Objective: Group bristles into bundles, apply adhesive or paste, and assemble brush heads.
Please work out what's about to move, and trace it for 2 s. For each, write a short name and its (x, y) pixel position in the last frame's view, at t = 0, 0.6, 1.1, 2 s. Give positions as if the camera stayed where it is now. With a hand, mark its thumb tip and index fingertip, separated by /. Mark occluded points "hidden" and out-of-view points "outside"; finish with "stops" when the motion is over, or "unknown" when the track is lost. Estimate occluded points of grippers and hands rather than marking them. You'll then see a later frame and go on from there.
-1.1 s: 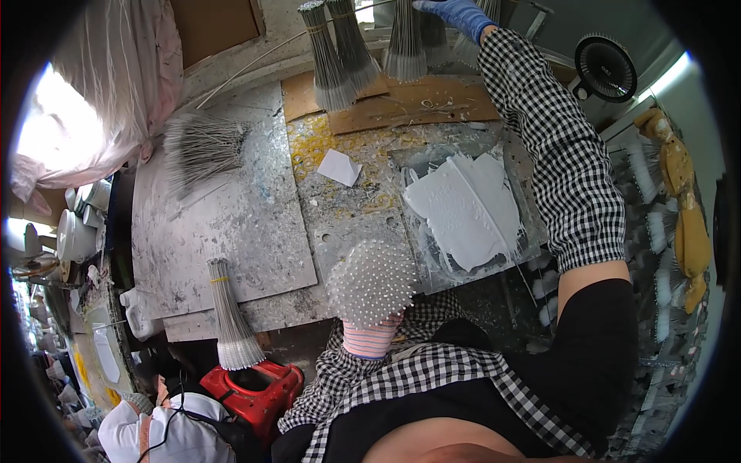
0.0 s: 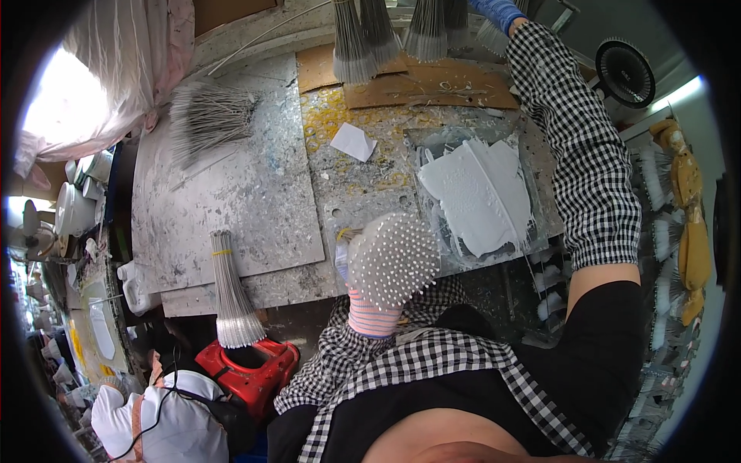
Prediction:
bristle bundle with white beaded tips: (393, 260) (388, 234) (385, 231) (369, 226)
left hand: (382, 260)/(387, 232) (388, 255)/(401, 237) (395, 243)/(396, 227) (324, 241)/(347, 213)
right hand: outside (477, 172)/(477, 132) (476, 220)/(473, 197) (455, 247)/(452, 230)

